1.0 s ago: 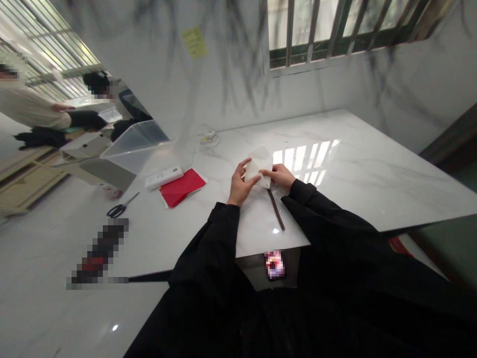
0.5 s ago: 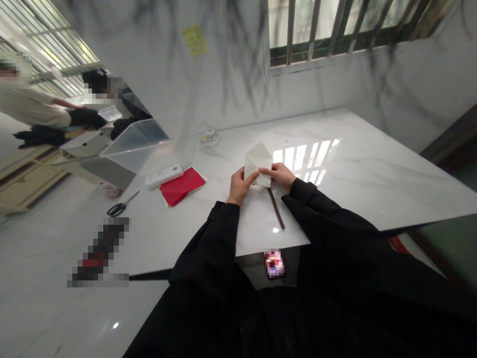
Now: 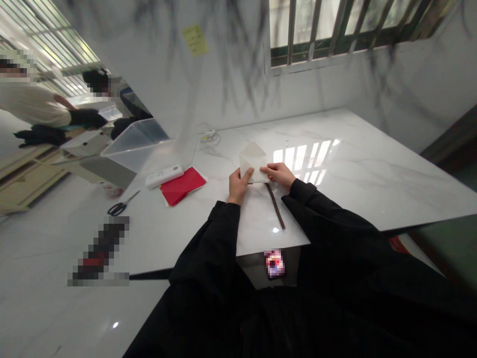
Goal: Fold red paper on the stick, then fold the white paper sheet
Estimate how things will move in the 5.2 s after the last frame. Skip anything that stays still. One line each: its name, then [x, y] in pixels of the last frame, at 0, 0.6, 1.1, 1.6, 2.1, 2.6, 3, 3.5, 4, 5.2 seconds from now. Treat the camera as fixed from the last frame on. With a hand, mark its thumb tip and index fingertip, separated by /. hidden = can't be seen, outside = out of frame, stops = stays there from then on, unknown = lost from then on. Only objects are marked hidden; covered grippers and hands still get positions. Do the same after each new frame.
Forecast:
white paper sheet: [254, 161] [254, 162] [253, 162] [257, 159] [257, 162] [258, 167] [256, 165] [254, 172] stops
right hand: [258, 168]/[267, 175] [259, 169]/[269, 176] [257, 172]/[261, 176] [259, 171]/[262, 174] [259, 165]/[266, 171] [258, 169]/[265, 174] [277, 150]/[267, 167] [259, 171]/[264, 178] stops

